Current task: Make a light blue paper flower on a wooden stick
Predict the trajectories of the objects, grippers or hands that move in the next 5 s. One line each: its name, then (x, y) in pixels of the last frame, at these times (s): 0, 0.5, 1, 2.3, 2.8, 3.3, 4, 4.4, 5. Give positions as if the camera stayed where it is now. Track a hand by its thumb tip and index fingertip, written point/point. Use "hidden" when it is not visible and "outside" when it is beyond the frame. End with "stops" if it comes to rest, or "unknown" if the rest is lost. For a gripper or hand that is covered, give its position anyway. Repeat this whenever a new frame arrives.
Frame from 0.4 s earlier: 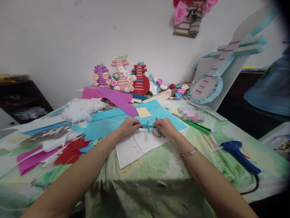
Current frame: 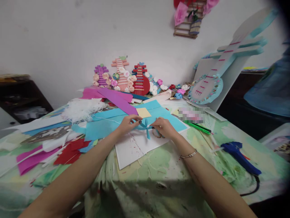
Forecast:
light blue paper flower: (147, 128) (147, 130) (144, 126) (139, 121) (141, 123) (141, 125) (141, 126) (142, 126) (139, 123)
gold-handled scissors: (157, 131) (157, 131) (157, 131) (157, 131) (157, 131) (157, 131) (159, 130) (181, 137) (200, 147)
left hand: (140, 122)/(142, 121) (144, 130)/(145, 130) (142, 126)/(143, 126) (140, 117)/(139, 115) (142, 120)/(139, 118) (142, 120)/(139, 119) (142, 123)/(140, 121) (143, 123)/(141, 121) (140, 119)/(138, 117)
right hand: (155, 126)/(149, 128) (152, 125)/(148, 120) (150, 129)/(151, 128) (200, 129)/(200, 127) (199, 134)/(199, 134) (195, 133)/(193, 134) (164, 135)/(167, 135) (186, 143)/(190, 146) (172, 116)/(169, 117)

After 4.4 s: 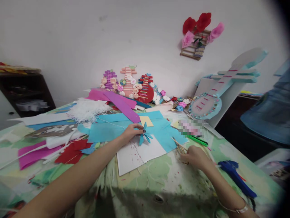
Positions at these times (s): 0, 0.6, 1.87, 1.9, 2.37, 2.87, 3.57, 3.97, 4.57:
light blue paper flower: (144, 134) (142, 131) (144, 131) (143, 131) (146, 133) (147, 135) (150, 139) stops
gold-handled scissors: (181, 150) (199, 162) stops
thin wooden stick: hidden (171, 124) (167, 116) (169, 120) (180, 130) (176, 125) (160, 129) (160, 133) (160, 132)
left hand: (146, 131)/(143, 129) (144, 127)/(142, 125) (146, 128)/(143, 126) (146, 128)/(143, 126) (148, 130)/(144, 127) (149, 132)/(144, 130) (151, 137)/(148, 132) (150, 135)/(147, 135) (151, 134)/(147, 134)
right hand: (185, 157)/(189, 161) (174, 127)/(170, 129) (167, 120)/(168, 118) (169, 120)/(171, 118) (185, 135)/(185, 130) (173, 125)/(175, 127) (151, 133)/(153, 132) stops

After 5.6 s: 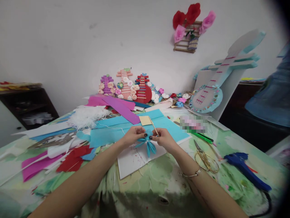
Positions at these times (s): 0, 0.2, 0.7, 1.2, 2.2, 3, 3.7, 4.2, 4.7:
right hand: (149, 137)/(152, 137) (148, 139)/(150, 137) (152, 131)/(150, 137) (155, 135)/(147, 131) (154, 134)/(149, 132) (153, 133)/(150, 134) (152, 133)/(154, 138) stops

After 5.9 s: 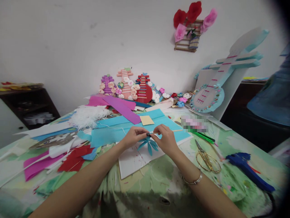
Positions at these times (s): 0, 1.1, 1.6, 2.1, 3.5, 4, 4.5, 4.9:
left hand: (150, 135)/(150, 136) (149, 137)/(149, 136) (148, 135)/(149, 135) (146, 136)/(150, 134) (144, 132)/(147, 132) (148, 133)/(147, 132) (148, 133)/(148, 125) (147, 133)/(147, 132)

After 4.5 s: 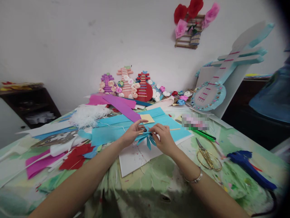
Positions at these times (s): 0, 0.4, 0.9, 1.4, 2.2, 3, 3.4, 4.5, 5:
thin wooden stick: (161, 131) (161, 131) (160, 132) (159, 132) (159, 134) (158, 134) (158, 134) (158, 135) (162, 134)
left hand: (148, 132)/(149, 123) (147, 131)/(147, 130) (147, 130)/(146, 131) (148, 129)/(147, 130) (150, 137)/(147, 132) (148, 136)/(146, 132) (148, 135)/(146, 131) (143, 138)/(143, 134) (150, 136)/(147, 135)

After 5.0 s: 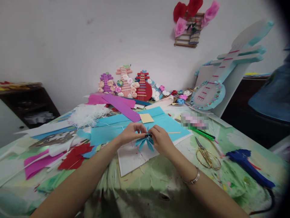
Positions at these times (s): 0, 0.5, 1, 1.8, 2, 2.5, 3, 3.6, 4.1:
thin wooden stick: (161, 133) (162, 133) (161, 136) (155, 137) (155, 137) (155, 136) (154, 136) (156, 132) (157, 132)
left hand: (149, 135)/(146, 134) (148, 135)/(146, 134) (148, 136)/(146, 133) (149, 136)/(144, 136) (149, 138)/(144, 137) (145, 129)/(145, 125) (146, 134)/(145, 133) (148, 130)/(145, 131) (148, 128)/(145, 130)

